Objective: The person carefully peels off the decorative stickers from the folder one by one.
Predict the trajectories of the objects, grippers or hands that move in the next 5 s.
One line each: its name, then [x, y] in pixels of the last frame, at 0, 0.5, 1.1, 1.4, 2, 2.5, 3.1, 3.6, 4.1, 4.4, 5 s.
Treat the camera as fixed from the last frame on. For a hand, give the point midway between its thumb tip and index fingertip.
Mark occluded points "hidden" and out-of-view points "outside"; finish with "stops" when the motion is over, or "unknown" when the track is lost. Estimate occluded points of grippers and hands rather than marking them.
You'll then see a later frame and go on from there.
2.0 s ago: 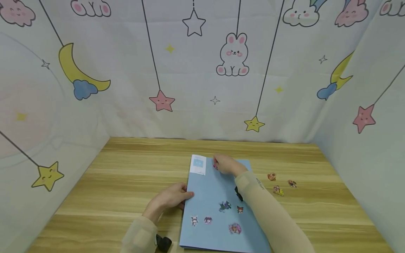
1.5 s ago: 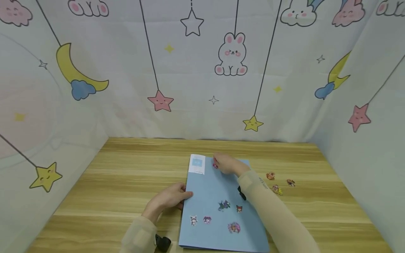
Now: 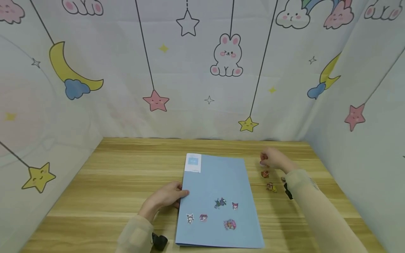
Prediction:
small pink-purple character sticker: [263, 164] [274, 167] stops
right hand: [256, 161] [268, 163] [271, 166] [269, 166] [269, 164] [252, 157] [224, 188] [218, 198] stops

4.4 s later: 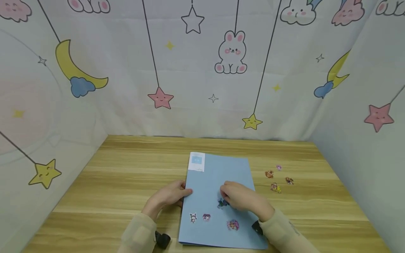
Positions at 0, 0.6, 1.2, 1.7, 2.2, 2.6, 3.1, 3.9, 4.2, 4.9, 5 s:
blue-gray cartoon cat sticker: [223, 203] [223, 202] [225, 201] [249, 178] [292, 176] [305, 182] stops
right hand: [220, 196] [220, 195] [223, 193] [249, 174] [292, 173] [305, 181] [303, 183] [302, 178] [282, 171] [220, 188] [214, 191]

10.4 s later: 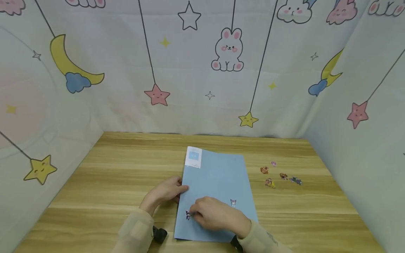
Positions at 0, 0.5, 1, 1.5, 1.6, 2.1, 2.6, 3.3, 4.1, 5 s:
right hand: [189, 214] [188, 213] [187, 214] [192, 215] [190, 211] [187, 214] [182, 210] [184, 208] [183, 209] [187, 205]

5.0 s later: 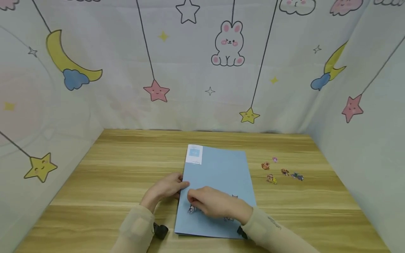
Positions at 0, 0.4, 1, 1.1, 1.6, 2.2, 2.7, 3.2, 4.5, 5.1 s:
white Kuromi character sticker: [192, 209] [206, 187] [261, 177] [265, 178] [281, 184] [284, 188] stops
right hand: [188, 203] [203, 185] [258, 174] [262, 175] [277, 182] [281, 187] [282, 188] [286, 183] [229, 196] [230, 197]

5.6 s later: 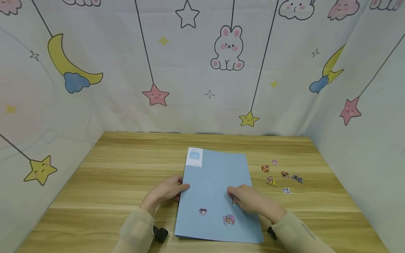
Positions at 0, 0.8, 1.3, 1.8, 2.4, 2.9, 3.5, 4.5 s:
small pointy-eared pink character sticker: [234, 202] [234, 202] [235, 202] [235, 201] [235, 201] [237, 198] [264, 181] [302, 195]
right hand: [227, 197] [229, 197] [230, 196] [232, 196] [231, 198] [234, 196] [260, 180] [297, 193]

